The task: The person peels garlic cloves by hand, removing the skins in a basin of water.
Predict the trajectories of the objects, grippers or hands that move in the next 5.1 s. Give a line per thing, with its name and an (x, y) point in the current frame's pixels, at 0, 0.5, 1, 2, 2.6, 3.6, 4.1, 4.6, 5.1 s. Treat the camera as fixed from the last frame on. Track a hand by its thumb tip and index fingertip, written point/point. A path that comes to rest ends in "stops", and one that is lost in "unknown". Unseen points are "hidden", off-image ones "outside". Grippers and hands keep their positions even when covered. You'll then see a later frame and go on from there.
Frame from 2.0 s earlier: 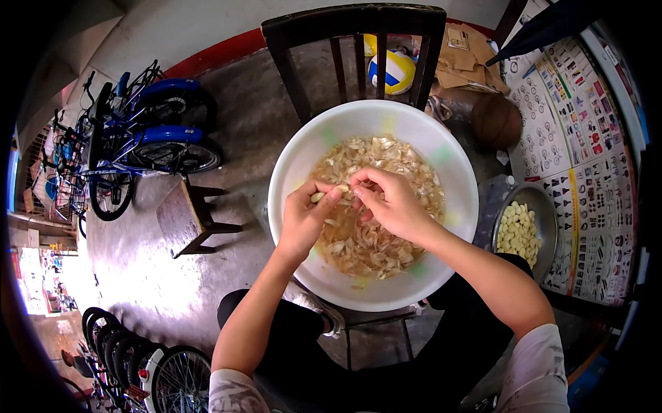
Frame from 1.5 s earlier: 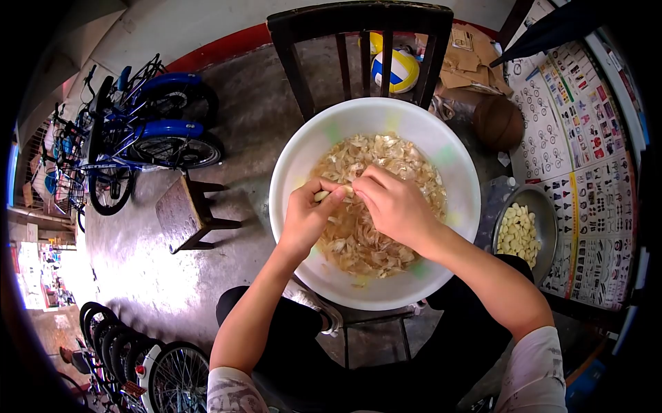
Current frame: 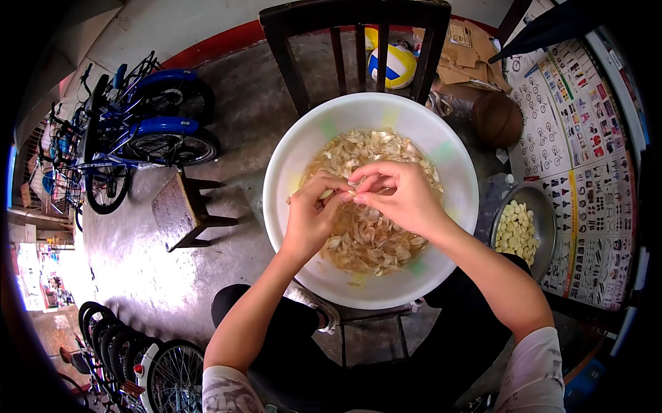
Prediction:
right hand: (358, 197)/(353, 182) (365, 190)/(351, 175) (360, 194)/(357, 187) (364, 196)/(363, 189) (366, 199)/(364, 193) (365, 200)/(364, 192) (360, 206)/(362, 200) (360, 205)/(363, 200) (364, 196)/(365, 189)

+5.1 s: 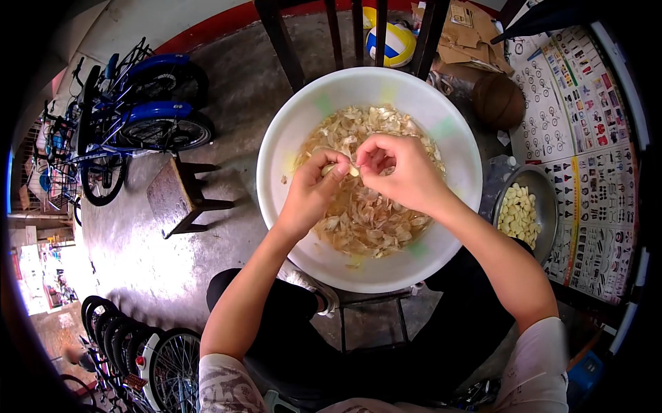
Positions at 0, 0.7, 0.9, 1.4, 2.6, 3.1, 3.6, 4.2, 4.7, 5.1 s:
left hand: (346, 166)/(346, 168) (337, 160)/(338, 164) (342, 164)/(342, 164) (349, 168)/(349, 166) (334, 158)/(348, 154) (347, 167)/(351, 163) (334, 163)/(343, 150) (338, 167)/(345, 151) (333, 160)/(339, 159) (332, 159)/(342, 169)
right hand: (362, 174)/(363, 166) (370, 170)/(363, 163) (364, 171)/(364, 167) (363, 173)/(365, 168) (372, 164)/(368, 165) (383, 179)/(378, 177) (377, 178)/(370, 174) (366, 175)/(374, 175) (366, 175)/(364, 169) (379, 198)/(370, 192)

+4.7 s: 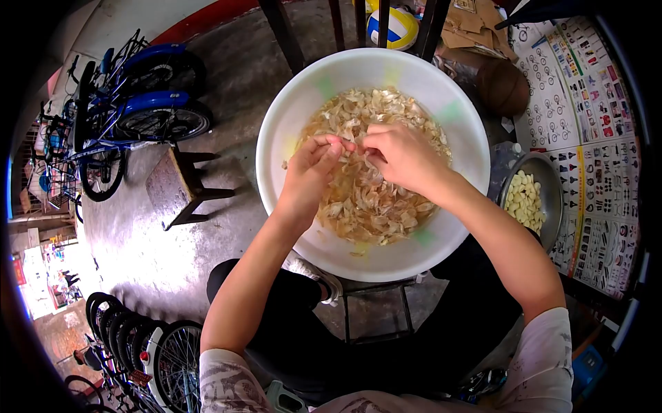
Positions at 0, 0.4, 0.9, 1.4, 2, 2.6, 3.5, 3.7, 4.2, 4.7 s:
small pale garlic clove: hidden hidden (348, 143) (352, 145) (356, 144) (356, 146) (360, 155) (363, 156) (362, 156) (325, 122)
left hand: (336, 143)/(342, 143) (335, 142)/(345, 153) (338, 140)/(339, 139) (337, 147)/(342, 144) (336, 153)/(345, 148) (335, 159)/(344, 150) (342, 170)/(354, 157) (340, 161)/(352, 156) (341, 166)/(348, 157) (320, 125)/(321, 124)
right hand: (371, 159)/(368, 153) (384, 183)/(374, 177) (355, 142)/(346, 141) (362, 147)/(356, 139) (364, 141)/(359, 142) (362, 147)/(357, 147) (367, 155)/(361, 155) (367, 153)/(360, 152) (376, 154)/(360, 149) (382, 167)/(385, 169)

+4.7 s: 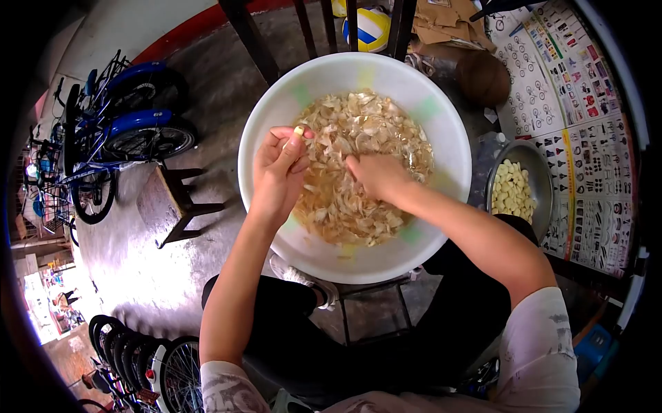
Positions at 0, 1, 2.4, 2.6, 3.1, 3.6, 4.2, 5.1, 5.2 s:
left hand: (295, 135)/(296, 134) (297, 140)/(307, 144) (317, 155)/(307, 150) (319, 159)/(309, 153) (319, 159)/(317, 154) (291, 186)/(300, 174) (296, 174)/(293, 164) (320, 158)/(320, 141) (317, 160)/(319, 141)
right hand: (363, 170)/(367, 171) (318, 242)/(315, 223) (376, 187)/(351, 170) (376, 164)/(351, 152) (337, 156)/(327, 135) (356, 194)/(342, 167) (338, 175)/(331, 167) (330, 148)/(330, 143) (334, 150)/(330, 148)

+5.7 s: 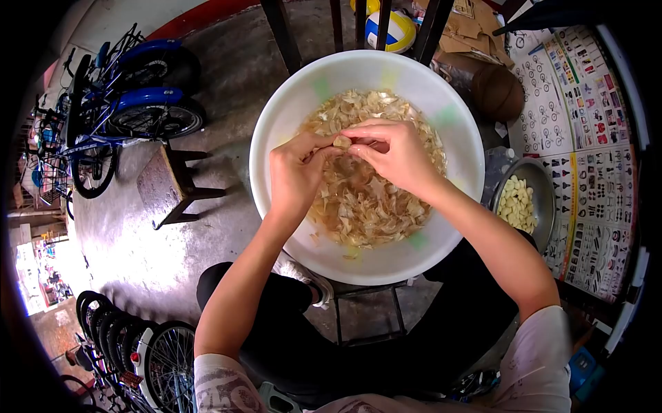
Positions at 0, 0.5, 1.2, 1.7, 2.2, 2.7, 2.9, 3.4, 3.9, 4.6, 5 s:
plump garlic clove: (342, 142) (342, 135) (344, 135) (341, 136) (347, 138) (344, 136) (348, 134) (345, 133) (331, 154) (329, 147) (337, 146)
left hand: (328, 149)/(331, 136) (326, 146)/(327, 138) (326, 140)/(326, 130) (327, 143)/(329, 139) (328, 139)/(327, 138) (321, 140)/(322, 135) (322, 152)/(328, 149) (327, 135)/(323, 127) (339, 166)/(338, 147) (336, 154)/(329, 144) (340, 158)/(331, 145)
right hand: (352, 149)/(345, 134) (347, 143)/(342, 126) (347, 142)/(345, 126) (338, 150)/(340, 118) (341, 148)/(342, 130) (345, 146)/(336, 128) (355, 141)/(342, 123) (350, 138)/(346, 123) (344, 154)/(341, 145) (343, 145)/(338, 138) (350, 144)/(340, 136)

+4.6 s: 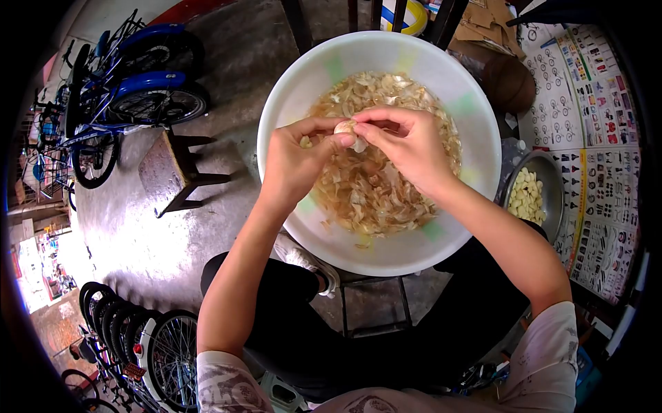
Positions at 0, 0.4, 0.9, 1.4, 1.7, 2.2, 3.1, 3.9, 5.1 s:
plump garlic clove: (344, 129) (353, 129) (347, 124) (352, 123) (354, 124) (356, 131) (371, 156) (369, 160) (375, 158)
left hand: (352, 137)/(344, 126) (356, 142)/(346, 128) (351, 129)/(349, 117) (353, 131)/(351, 108) (353, 130)/(353, 113) (347, 136)/(356, 114) (368, 148)/(384, 130) (352, 155)/(375, 137) (356, 158)/(376, 133)
right hand: (360, 128)/(354, 120) (367, 127)/(358, 117) (367, 122)/(362, 115) (364, 130)/(359, 116) (363, 134)/(364, 115) (370, 135)/(362, 122) (384, 157)/(380, 146) (379, 160)/(381, 153) (390, 160)/(383, 156)

